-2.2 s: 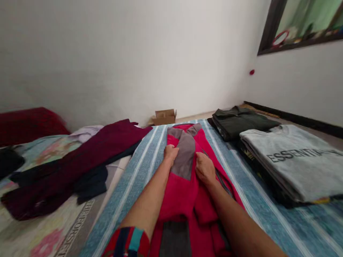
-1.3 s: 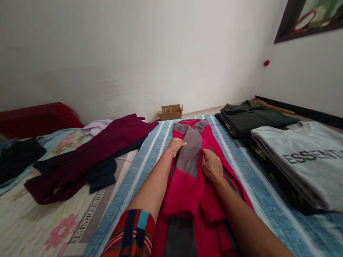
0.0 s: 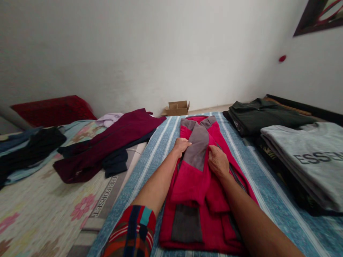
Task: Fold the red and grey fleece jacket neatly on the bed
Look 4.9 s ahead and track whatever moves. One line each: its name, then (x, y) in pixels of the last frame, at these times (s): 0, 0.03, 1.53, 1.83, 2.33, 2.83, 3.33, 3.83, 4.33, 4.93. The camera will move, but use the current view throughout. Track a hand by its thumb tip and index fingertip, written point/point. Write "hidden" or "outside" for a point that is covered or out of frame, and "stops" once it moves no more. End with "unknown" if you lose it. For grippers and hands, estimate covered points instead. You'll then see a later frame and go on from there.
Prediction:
red and grey fleece jacket: (203, 173) (203, 174) (201, 170) (201, 170) (201, 170) (201, 171) (204, 173) (206, 174) (207, 174) (209, 172)
left hand: (194, 144)/(191, 144) (194, 144)/(191, 145) (191, 146)/(188, 149) (191, 149)/(188, 151) (189, 154)/(186, 152) (190, 159)/(184, 154) (189, 162)/(186, 156) (182, 180)/(179, 165) (184, 200)/(188, 198) (203, 212)/(204, 207)
right hand: (211, 151)/(208, 149) (211, 151)/(208, 149) (210, 152)/(206, 149) (209, 152)/(205, 149) (209, 153)/(205, 150) (210, 152)/(206, 151) (211, 154)/(207, 150) (211, 155)/(208, 153) (213, 198)/(207, 197) (211, 200)/(199, 186)

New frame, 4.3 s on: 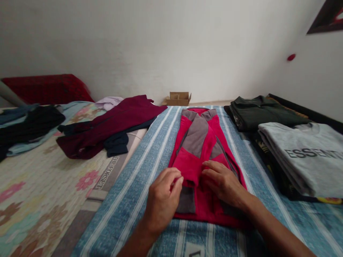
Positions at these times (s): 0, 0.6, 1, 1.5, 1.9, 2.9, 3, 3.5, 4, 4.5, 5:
left hand: (181, 178)/(184, 177) (196, 191)/(197, 187) (197, 186)/(200, 189) (197, 183)/(200, 183) (196, 187)/(197, 183) (177, 184)/(179, 175) (176, 185)/(178, 177) (179, 178)/(180, 178) (180, 179)/(182, 175) (186, 177)/(191, 165) (188, 173)/(189, 162)
right hand: (206, 179)/(202, 178) (204, 182)/(195, 170) (204, 182)/(194, 171) (201, 181)/(193, 171) (201, 182)/(193, 177) (203, 183)/(193, 181) (203, 183)/(193, 181) (204, 184)/(192, 181) (203, 183)/(192, 181) (201, 184)/(192, 182) (201, 184)/(191, 176)

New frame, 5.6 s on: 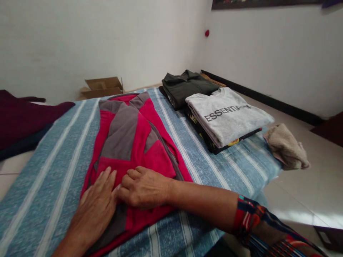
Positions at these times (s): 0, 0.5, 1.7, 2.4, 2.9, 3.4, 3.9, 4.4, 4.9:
red and grey fleece jacket: (131, 158) (131, 157) (133, 160) (131, 160) (132, 163) (129, 162) (129, 163) (127, 166) (132, 166)
left hand: (113, 192)/(115, 174) (114, 189)/(113, 173) (116, 190)/(115, 174) (115, 194)/(116, 178) (132, 202)/(131, 185) (115, 198)/(118, 190) (125, 202)/(122, 197) (117, 206)/(117, 199) (92, 227)/(107, 203)
right hand: (121, 199)/(123, 193) (126, 199)/(126, 193) (131, 204)/(126, 195) (130, 183)/(131, 179) (147, 157)/(145, 162) (140, 161)/(137, 162) (142, 159)/(141, 162) (138, 176)/(133, 175) (139, 175)/(136, 177)

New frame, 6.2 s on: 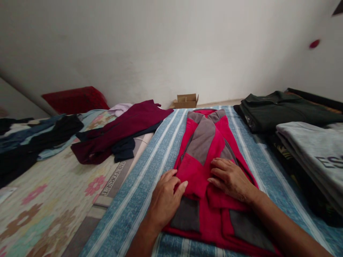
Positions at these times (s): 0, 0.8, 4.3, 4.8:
left hand: (183, 182)/(183, 187) (190, 174)/(196, 165) (205, 159)/(210, 154) (208, 159)/(211, 155)
right hand: (209, 181)/(212, 178) (207, 197)/(207, 198) (218, 145)/(221, 145) (219, 145)/(222, 145)

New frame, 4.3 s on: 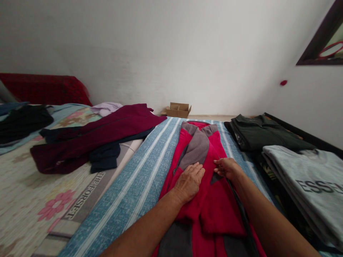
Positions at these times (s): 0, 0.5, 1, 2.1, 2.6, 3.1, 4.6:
red and grey fleece jacket: (205, 184) (204, 183) (206, 184) (203, 179) (202, 176) (201, 175) (198, 174)
left hand: (200, 176)/(205, 171) (203, 175)/(206, 172) (203, 176)/(206, 171) (204, 179)/(205, 169) (203, 178)/(201, 165) (204, 178)/(201, 167) (198, 151)/(200, 148)
right hand: (213, 161)/(216, 161) (213, 161)/(217, 161) (212, 163)/(216, 162) (193, 142)/(192, 145) (194, 143)/(192, 145) (194, 138)/(192, 140) (197, 158)/(201, 148)

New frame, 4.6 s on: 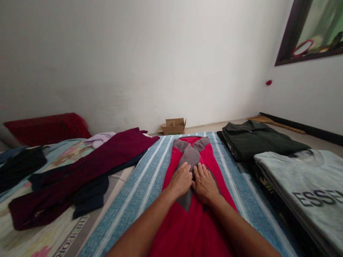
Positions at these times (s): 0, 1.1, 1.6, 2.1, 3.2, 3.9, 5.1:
red and grey fleece jacket: (193, 200) (197, 200) (196, 197) (199, 193) (195, 188) (196, 184) (196, 183)
left hand: (189, 173)/(192, 168) (195, 159)/(193, 153) (195, 160)/(192, 154) (197, 157)/(196, 151) unknown
right hand: (191, 181)/(194, 168) (191, 180)/(196, 167) (192, 182)/(196, 169) (192, 182)/(196, 168) (191, 179)/(194, 165) (209, 161)/(208, 164) (215, 156)/(217, 160)

